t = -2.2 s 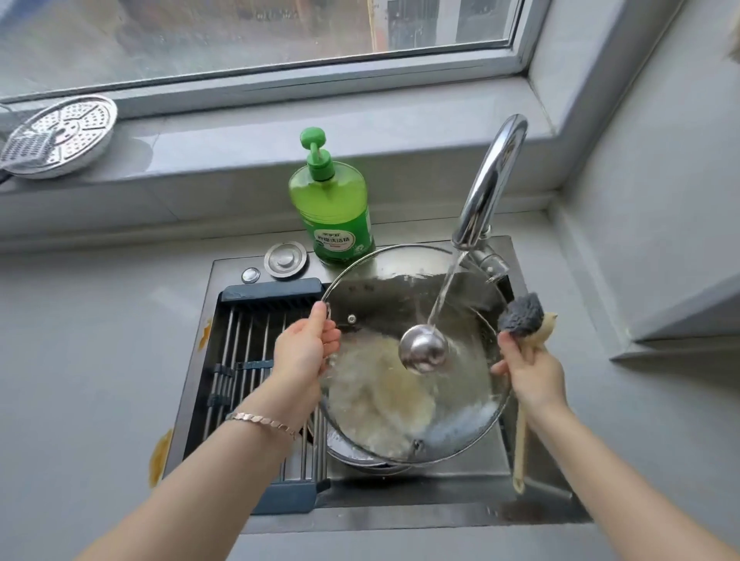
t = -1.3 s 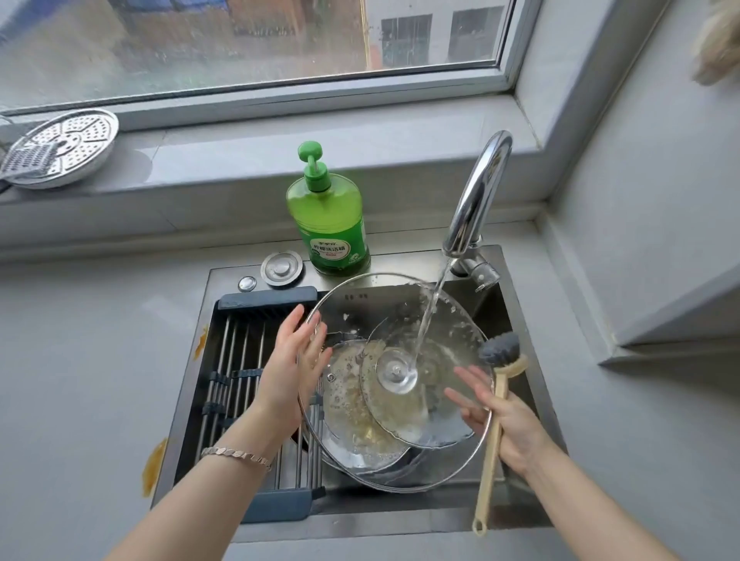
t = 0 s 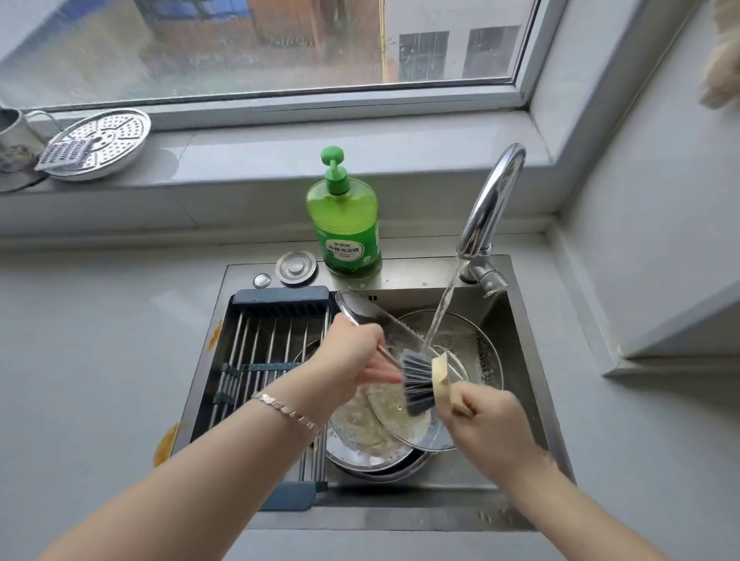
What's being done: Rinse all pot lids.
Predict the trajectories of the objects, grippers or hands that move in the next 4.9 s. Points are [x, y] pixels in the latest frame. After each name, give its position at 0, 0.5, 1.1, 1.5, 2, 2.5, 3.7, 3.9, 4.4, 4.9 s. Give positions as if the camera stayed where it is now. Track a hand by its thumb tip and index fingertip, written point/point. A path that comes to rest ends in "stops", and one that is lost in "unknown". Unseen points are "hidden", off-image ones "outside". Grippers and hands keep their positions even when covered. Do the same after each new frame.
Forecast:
dish brush with beige handle and gray bristles: [457, 401] [543, 440] [437, 432] [381, 385] [344, 402] [395, 415] [531, 413] [602, 420] [547, 387] [487, 408]
glass lid with round steel knob: [399, 341] [432, 400] [343, 366] [323, 389] [284, 398] [290, 404] stops
glass lid with flat steel mount and small loop: [437, 379] [437, 379] [437, 379] [437, 379] [437, 379] [437, 379] [450, 399] [474, 398] [421, 378] [415, 372]
left hand: [377, 347]/[382, 335] [346, 371]/[359, 391] [245, 324]/[256, 325] [250, 390]/[251, 382] [206, 402]/[210, 387] [269, 387]/[275, 372] [355, 431]/[361, 421] [392, 432]/[377, 441] [374, 440]/[364, 359] [365, 428]/[360, 342]
right hand: [428, 389]/[464, 421] [512, 397]/[505, 393] [413, 397]/[416, 400] [343, 353]/[345, 357] [317, 374]/[325, 371] [385, 417]/[382, 429] [498, 387]/[509, 388] [553, 386]/[568, 381] [534, 370]/[532, 347] [436, 384]/[409, 356]

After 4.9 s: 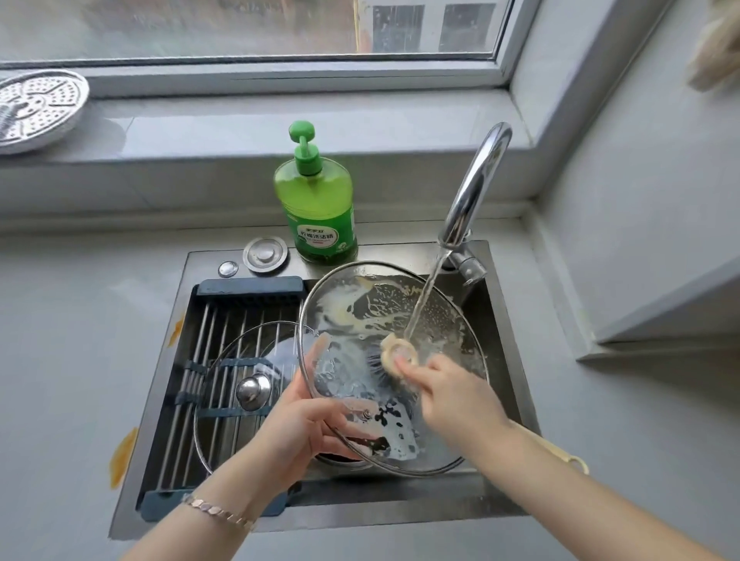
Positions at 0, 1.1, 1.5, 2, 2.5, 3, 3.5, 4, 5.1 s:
dish brush with beige handle and gray bristles: [468, 401] [415, 415] [531, 430] [559, 435] [511, 429] [440, 362] [459, 313] [475, 319] [456, 396]
glass lid with flat steel mount and small loop: [394, 367] [380, 357] [394, 383] [450, 401] [421, 386] [401, 374] [395, 371] [395, 358] [336, 318]
left hand: [342, 429]/[336, 337] [330, 420]/[332, 333] [325, 427]/[331, 347] [377, 446]/[361, 401] [471, 421]/[464, 402] [369, 314]/[397, 339] [365, 308]/[389, 334] [367, 311]/[389, 327] [265, 276]/[306, 294]
right hand: [416, 378]/[388, 349] [384, 405]/[353, 376] [482, 378]/[498, 379] [515, 408]/[516, 384] [467, 371]/[482, 368] [418, 347]/[399, 316] [443, 299]/[429, 279] [461, 303]/[453, 287] [437, 385]/[420, 353]

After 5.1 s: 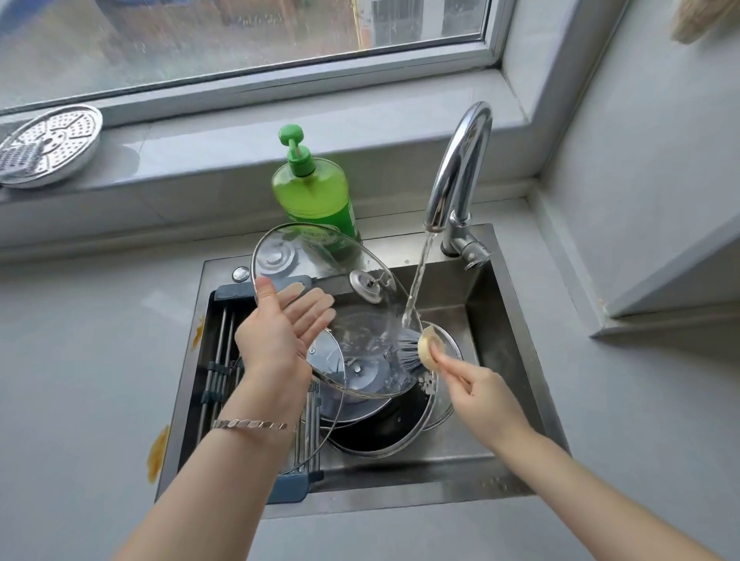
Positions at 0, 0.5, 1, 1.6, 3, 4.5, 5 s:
dish brush with beige handle and gray bristles: [457, 376] [505, 397] [543, 341] [539, 368] [541, 339] [511, 351] [510, 336]
glass lid with flat steel mount and small loop: [339, 310] [355, 330] [424, 349] [418, 336] [430, 367] [451, 385] [431, 356]
left hand: [262, 274]/[304, 288] [259, 293]/[303, 306] [320, 349]/[345, 362] [315, 319]/[324, 334] [329, 349]/[358, 358] [417, 376]/[401, 368] [385, 342]/[389, 380]
right hand: [439, 367]/[419, 337] [469, 335]/[481, 344] [505, 296]/[506, 310] [520, 319]/[511, 332] [497, 307]/[492, 303] [455, 340]/[465, 344] [453, 318]/[460, 324]

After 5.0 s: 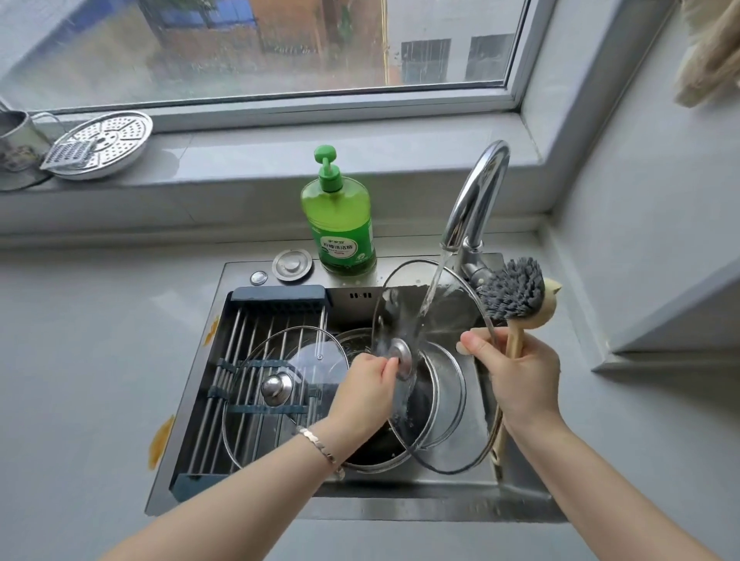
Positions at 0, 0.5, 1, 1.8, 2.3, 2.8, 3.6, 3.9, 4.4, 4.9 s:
dish brush with beige handle and gray bristles: [513, 353] [500, 340] [376, 341] [360, 376] [422, 428] [461, 402] [553, 382] [474, 435] [502, 406] [476, 348]
glass lid with flat steel mount and small loop: [437, 365] [424, 368] [288, 351] [278, 373] [282, 374] stops
steel lid with white knob: [361, 384] [361, 384] [361, 384] [361, 384] [361, 384] [401, 388] [436, 391] [409, 382] [400, 355] [400, 356]
left hand: [393, 352]/[394, 387] [357, 361]/[370, 377] [251, 379]/[261, 392] [254, 398]/[243, 381] [281, 374]/[288, 358] [312, 389]/[328, 378] [383, 432]/[388, 396] [361, 429]/[367, 377] [353, 405]/[358, 346] [357, 398]/[359, 343]
right hand: [460, 333]/[467, 338] [439, 332]/[446, 335] [349, 298]/[351, 305] [344, 343]/[336, 363] [392, 394]/[406, 406] [433, 373]/[438, 379] [545, 377]/[538, 354] [423, 419]/[396, 392] [458, 376]/[432, 349] [474, 348]/[454, 327]

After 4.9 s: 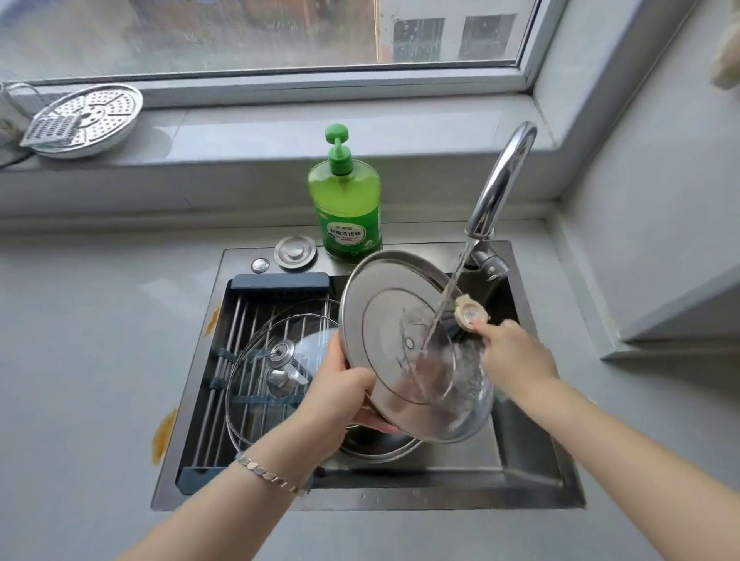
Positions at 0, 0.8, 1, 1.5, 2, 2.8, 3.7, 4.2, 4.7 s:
dish brush with beige handle and gray bristles: [491, 338] [589, 440] [574, 411] [514, 310] [471, 314] [488, 301] [459, 371] [483, 365] [541, 406]
steel lid with white knob: [414, 346] [466, 401] [469, 399] [449, 352] [422, 353] [422, 322] [365, 304] [363, 307] [436, 356]
left hand: [377, 391]/[379, 334] [397, 435]/[420, 422] [389, 400]/[376, 373] [456, 381]/[440, 386] [385, 289]/[390, 337] [418, 287]/[395, 346] [307, 257]/[332, 293] [284, 268]/[316, 288] [348, 311]/[369, 338]
right hand: [490, 338]/[468, 316] [547, 404]/[554, 403] [548, 385]/[550, 378] [516, 293]/[496, 288] [467, 305]/[455, 289] [478, 298]/[470, 292] [451, 371]/[432, 346] [476, 363]/[466, 351] [504, 346]/[518, 372]

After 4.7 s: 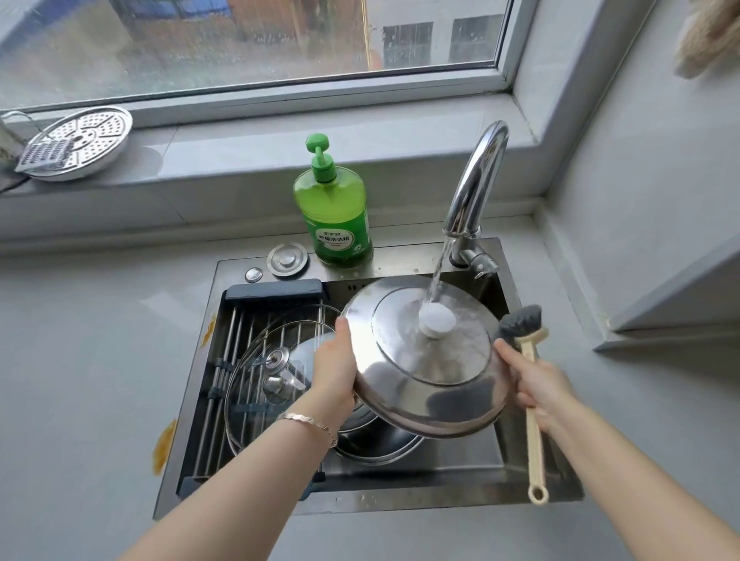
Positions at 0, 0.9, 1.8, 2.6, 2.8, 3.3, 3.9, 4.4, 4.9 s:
dish brush with beige handle and gray bristles: [531, 399] [527, 388] [499, 442] [493, 419] [473, 416] [495, 446] [412, 434] [395, 421] [533, 384]
steel lid with white knob: [427, 355] [425, 349] [421, 366] [351, 279] [290, 302] [279, 330] [286, 351] [285, 358] [285, 358]
steel lid with glass center: [350, 382] [350, 382] [350, 382] [350, 382] [350, 382] [350, 382] [350, 382] [355, 380] [470, 413]
left hand: [336, 315]/[359, 340] [397, 303]/[386, 307] [363, 350]/[369, 347] [281, 329]/[298, 306] [249, 320]/[246, 309] [262, 334]/[255, 339] [305, 386]/[280, 345] [298, 364]/[303, 345] [386, 390]/[392, 397]
right hand: [492, 342]/[507, 366] [463, 371]/[482, 359] [473, 402]/[467, 406] [454, 393]/[456, 402] [434, 396]/[444, 405] [455, 424]/[466, 431] [396, 416]/[399, 408] [381, 397]/[393, 396] [499, 359]/[507, 358]

